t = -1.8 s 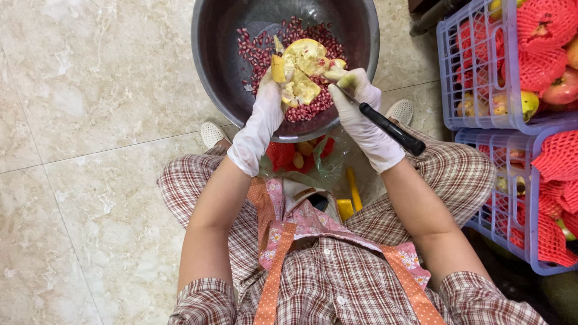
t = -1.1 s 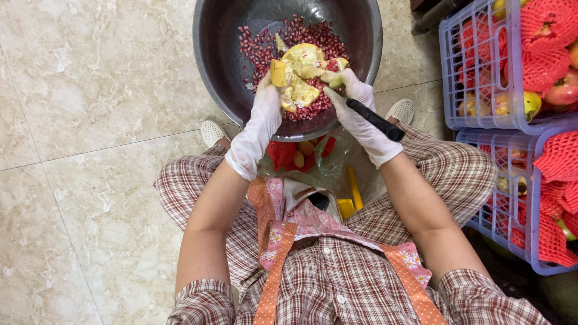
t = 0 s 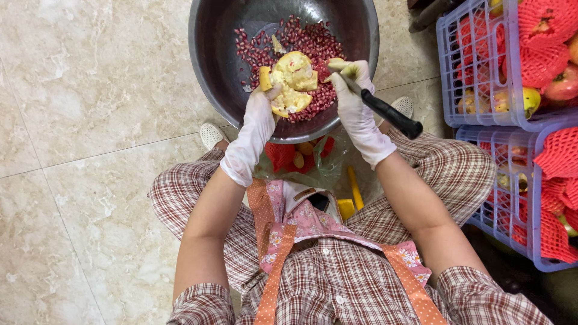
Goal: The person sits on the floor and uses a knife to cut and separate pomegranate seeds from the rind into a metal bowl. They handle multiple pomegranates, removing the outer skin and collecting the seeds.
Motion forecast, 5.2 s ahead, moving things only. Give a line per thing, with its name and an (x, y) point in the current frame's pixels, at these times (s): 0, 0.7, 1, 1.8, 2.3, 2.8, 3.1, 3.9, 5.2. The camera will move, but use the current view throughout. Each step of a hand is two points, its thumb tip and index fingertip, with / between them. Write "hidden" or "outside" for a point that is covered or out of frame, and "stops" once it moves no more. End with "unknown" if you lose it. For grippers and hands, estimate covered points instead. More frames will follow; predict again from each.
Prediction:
black-handled knife: (376, 104) (375, 94) (380, 90) (379, 86) (368, 83) (377, 107) (353, 126) (343, 138) (362, 97)
large opened yellow pomegranate rind: (289, 84) (309, 92) (294, 90) (294, 90) (292, 89) (288, 76) (288, 70) (289, 67) (288, 73)
left hand: (279, 85)/(280, 76) (301, 105)/(299, 74) (282, 94)/(283, 67) (285, 92)/(286, 65) (279, 91)/(281, 67) (275, 67)/(282, 44) (270, 69)/(278, 59) (272, 66)/(276, 43) (282, 78)/(272, 47)
right hand: (333, 74)/(343, 75) (327, 76)/(334, 76) (325, 84)/(330, 77) (326, 77)/(334, 75) (316, 86)/(321, 70) (319, 87)/(327, 84) (297, 115)/(302, 111) (297, 107)/(302, 104) (311, 88)/(315, 83)

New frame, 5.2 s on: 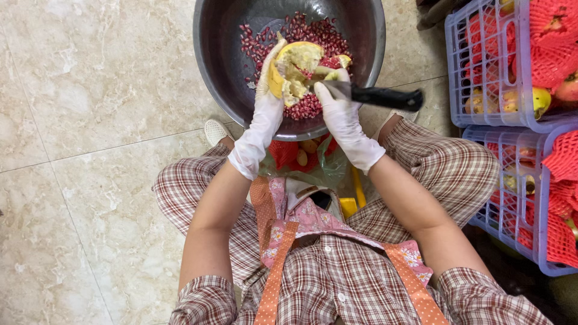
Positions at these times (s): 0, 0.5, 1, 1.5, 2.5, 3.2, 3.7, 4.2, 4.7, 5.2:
black-handled knife: (368, 95) (382, 79) (402, 76) (392, 44) (347, 45) (315, 76) (316, 76) (329, 61) (371, 42) (383, 80)
large opened yellow pomegranate rind: (294, 70) (296, 75) (298, 164) hidden hidden hidden hidden hidden hidden hidden
small pomegranate wedge: (338, 62) (338, 62) (338, 62) (333, 66) (300, 51) (313, 58) (309, 57) (310, 44) (311, 52) (307, 58)
left hand: (288, 75)/(279, 43) (287, 76)/(284, 50) (289, 152)/(292, 156) (333, 82)/(331, 55) (283, 39)/(300, 44) (298, 48)/(305, 44) (296, 46)/(305, 40) (309, 47)/(312, 34) (301, 46)/(300, 45) (305, 51)/(299, 50)
right hand: (318, 86)/(321, 80) (339, 72)/(340, 64) (350, 73)/(360, 67) (357, 75)/(370, 63) (324, 97)/(322, 96) (322, 105)/(322, 104) (325, 98)/(324, 98) (338, 86)/(331, 86) (351, 77)/(356, 70) (340, 71)/(351, 64)

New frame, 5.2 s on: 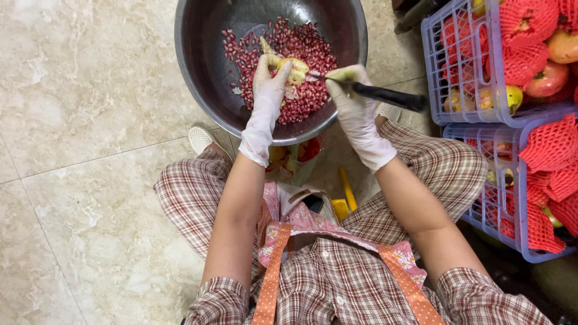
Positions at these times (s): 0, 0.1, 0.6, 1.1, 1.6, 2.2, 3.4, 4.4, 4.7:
black-handled knife: (368, 91) (356, 93) (343, 111) (354, 98) (349, 99) (338, 176) (336, 145) (360, 121) (335, 123)
small pomegranate wedge: (293, 70) (293, 74) (292, 81) (286, 76) (288, 74) (263, 94) hidden hidden hidden
left hand: (290, 62)/(283, 61) (290, 65)/(284, 66) (290, 71)/(284, 70) (280, 66)/(276, 70) (281, 66)/(277, 68) (254, 88)/(249, 93) (285, 193)/(281, 176) (261, 84)/(262, 77) (276, 79)/(284, 66)
right hand: (327, 83)/(337, 76) (319, 86)/(328, 80) (310, 93)/(315, 87) (318, 88)/(324, 85) (311, 94)/(316, 90) (295, 153)/(302, 149) (340, 171)/(337, 164) (329, 107)/(319, 90) (330, 115)/(319, 85)

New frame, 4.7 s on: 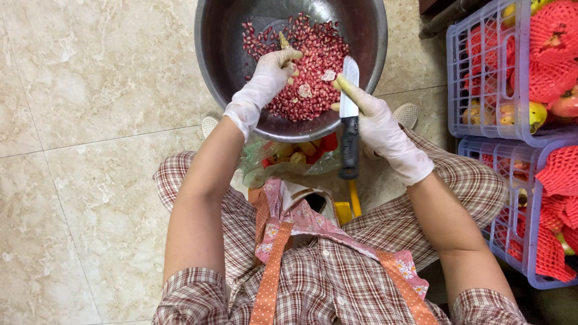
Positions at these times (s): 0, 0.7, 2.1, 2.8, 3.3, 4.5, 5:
black-handled knife: (350, 119) (353, 111) (356, 111) (358, 111) (356, 109) (375, 101) (367, 100)
pale yellow sliver of pith: (284, 41) (284, 41) (285, 59) hidden hidden hidden hidden
left hand: (292, 72)/(302, 59) (293, 85)/(292, 81) (288, 53)/(285, 55) (300, 93)/(305, 89) (302, 91)/(301, 86) (315, 61)/(316, 61) (309, 163)/(308, 162)
right hand: (344, 110)/(336, 78) (344, 104)/(365, 51) (348, 104)/(357, 55) (350, 104)/(357, 58) (349, 103)/(355, 57) (368, 92)/(369, 56) (359, 89)/(355, 65)

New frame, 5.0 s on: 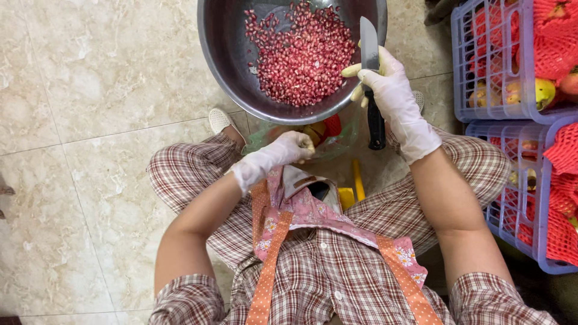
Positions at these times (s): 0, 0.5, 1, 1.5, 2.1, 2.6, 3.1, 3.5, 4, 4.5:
black-handled knife: (372, 85) (369, 89) (388, 86) outside outside (515, 75) (393, 130) (370, 140) (362, 133) hidden
round orange pomegranate: outside outside outside outside outside outside (388, 77) (315, 74) (311, 70) (303, 80)
left hand: (315, 153)/(313, 152) (304, 132)/(308, 123) (309, 145)/(306, 143) (372, 124)/(373, 118) (374, 108)/(377, 106) (376, 98)/(382, 90) (338, 42)/(368, 58) (302, 78)/(302, 48) (320, 89)/(304, 48) (287, 58)/(308, 71)
right hand: (363, 73)/(359, 48) (359, 79)/(353, 64) (377, 70)/(375, 48) outside (565, 29)/outside outside (379, 62)/(387, 32) (334, 90)/(333, 59) (329, 94)/(331, 59) (333, 109)/(325, 79)

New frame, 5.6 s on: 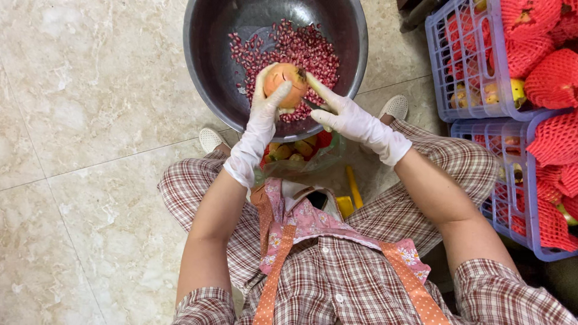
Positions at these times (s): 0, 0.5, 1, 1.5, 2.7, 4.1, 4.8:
black-handled knife: (321, 110) (321, 109) (349, 138) (318, 114) (351, 148) (357, 155) (351, 137)
round orange pomegranate: (284, 86) (289, 91) (291, 97) (287, 99) (287, 93) (266, 81) (287, 92)
left hand: (283, 83)/(276, 66) (279, 85)/(289, 76) (283, 83)/(289, 78) (275, 79)/(292, 89) (282, 79)/(288, 73) (265, 77)/(259, 57) (273, 73)/(284, 68)
right hand: (314, 117)/(311, 75) (315, 118)/(311, 72) (314, 117)/(309, 80) (314, 117)/(307, 85) (306, 107)/(305, 74) (312, 122)/(302, 101) (312, 112)/(304, 80)

